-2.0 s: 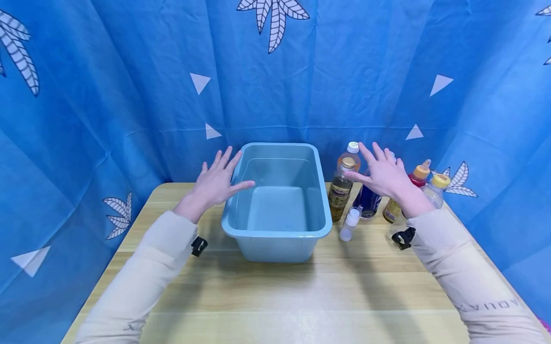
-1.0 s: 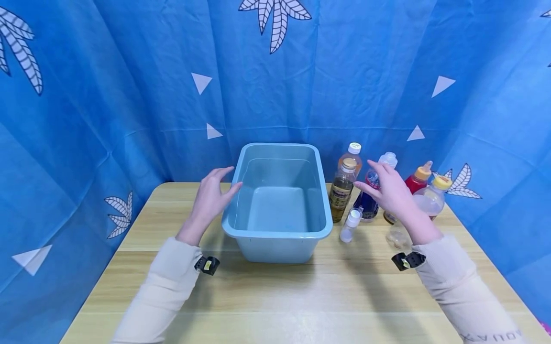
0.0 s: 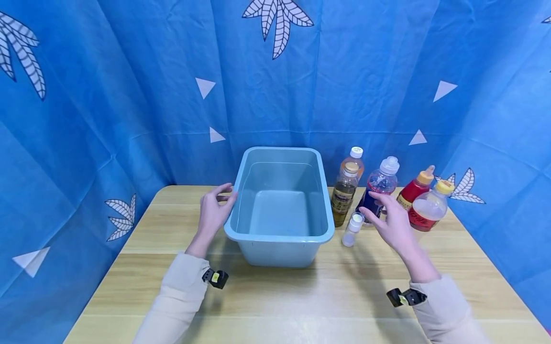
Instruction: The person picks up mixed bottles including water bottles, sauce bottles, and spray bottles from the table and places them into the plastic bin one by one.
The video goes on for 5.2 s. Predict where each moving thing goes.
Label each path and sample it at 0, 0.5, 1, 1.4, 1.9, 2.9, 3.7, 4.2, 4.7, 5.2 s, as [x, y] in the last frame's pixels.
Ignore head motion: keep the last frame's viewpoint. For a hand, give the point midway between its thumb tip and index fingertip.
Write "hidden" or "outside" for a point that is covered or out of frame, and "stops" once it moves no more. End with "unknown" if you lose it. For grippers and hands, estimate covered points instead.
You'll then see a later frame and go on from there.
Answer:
small clear spray bottle: [352, 229] [352, 229] [352, 229] [352, 229] [352, 229] [351, 230] [350, 227] [351, 219] [352, 209] [344, 195]
right hand: [363, 201] [364, 212] [362, 218] [357, 219] [356, 219] [355, 220] [356, 217] [358, 207] [357, 196] [348, 180]

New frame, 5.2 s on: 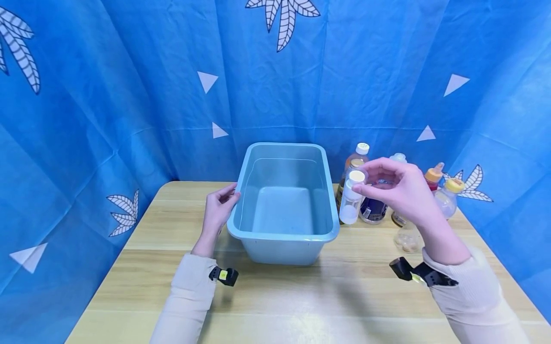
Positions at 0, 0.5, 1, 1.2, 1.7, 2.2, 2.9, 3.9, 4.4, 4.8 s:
small clear spray bottle: [352, 197] [333, 185] [315, 164] [309, 158] [294, 145] [284, 144] [278, 155] [272, 173] [270, 180] [268, 182]
right hand: [356, 180] [334, 166] [313, 145] [307, 139] [292, 126] [284, 127] [275, 141] [269, 162] [268, 168] [267, 172]

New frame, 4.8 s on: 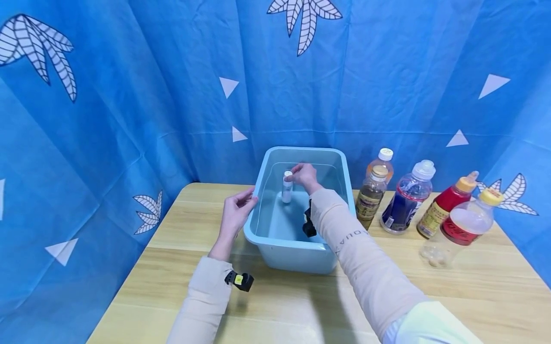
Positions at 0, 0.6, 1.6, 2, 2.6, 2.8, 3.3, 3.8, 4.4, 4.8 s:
right hand: [285, 176] [283, 180] [283, 177] [282, 171] [279, 162] [277, 156] [273, 148] [279, 150] [300, 162] [321, 169]

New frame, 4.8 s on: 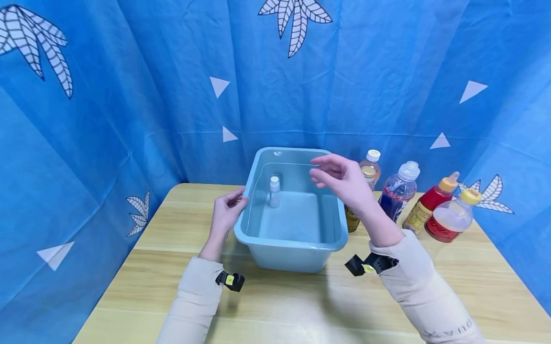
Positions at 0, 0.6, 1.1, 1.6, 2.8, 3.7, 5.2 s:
oil bottle with gold cap: [354, 212] [354, 212] [354, 212] [354, 212] [354, 212] [356, 196] [355, 199]
right hand: [309, 167] [336, 181] [354, 183] [366, 178] stops

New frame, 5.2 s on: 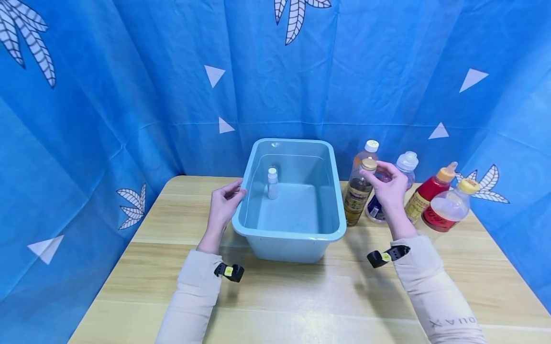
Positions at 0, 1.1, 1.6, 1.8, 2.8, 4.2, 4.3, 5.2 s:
oil bottle with gold cap: [358, 193] [372, 180] [373, 165] [372, 161] [325, 166] [287, 168] [286, 169] [278, 181]
right hand: [365, 166] [383, 144] [387, 123] [386, 117] [327, 121] [285, 133] [283, 134] [275, 151]

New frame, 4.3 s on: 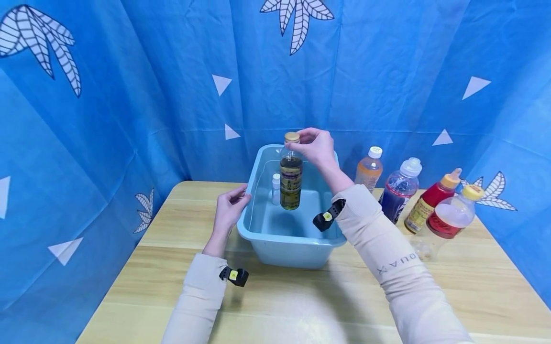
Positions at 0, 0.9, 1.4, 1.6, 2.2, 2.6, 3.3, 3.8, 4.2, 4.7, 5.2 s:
oil bottle with gold cap: [291, 174] [283, 186] [280, 189] stops
right hand: [288, 141] [280, 157] [277, 162] [276, 162] [274, 165] [273, 165] [274, 158] [279, 149] [285, 147] [299, 151] [319, 157]

